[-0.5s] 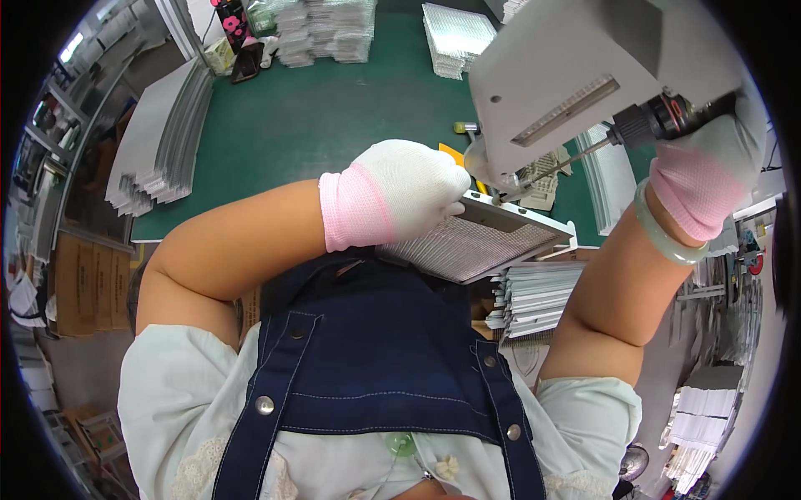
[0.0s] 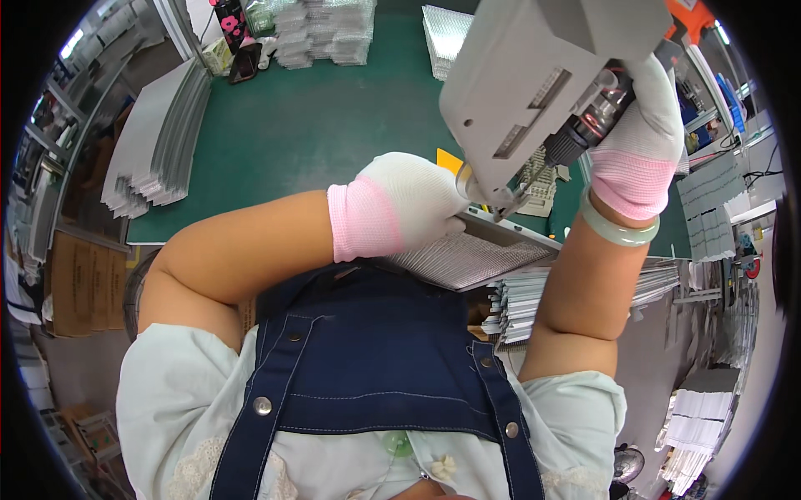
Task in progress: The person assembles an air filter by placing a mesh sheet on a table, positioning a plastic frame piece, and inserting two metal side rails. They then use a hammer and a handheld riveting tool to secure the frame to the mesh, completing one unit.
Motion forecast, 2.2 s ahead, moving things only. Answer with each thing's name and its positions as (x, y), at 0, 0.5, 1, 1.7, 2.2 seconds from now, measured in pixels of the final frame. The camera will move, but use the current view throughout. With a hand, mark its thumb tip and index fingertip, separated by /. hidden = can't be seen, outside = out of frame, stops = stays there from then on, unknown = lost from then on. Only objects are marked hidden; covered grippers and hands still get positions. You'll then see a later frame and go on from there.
metal-framed mesh air filter: (473, 251) (463, 243) (474, 159) (627, 181) (617, 180)
gray handheld riveting tool: (544, 81) (572, 87) (602, 30) (655, 39) (655, 39)
left hand: (452, 223)/(439, 206) (458, 214)/(446, 200) (398, 109)/(424, 91) (321, 216)/(313, 179) (302, 212)/(297, 181)
right hand: (651, 64)/(629, 38) (613, 48)/(612, 34) (679, 28)/(687, 21) (629, 232)/(642, 225) (581, 201)/(603, 195)

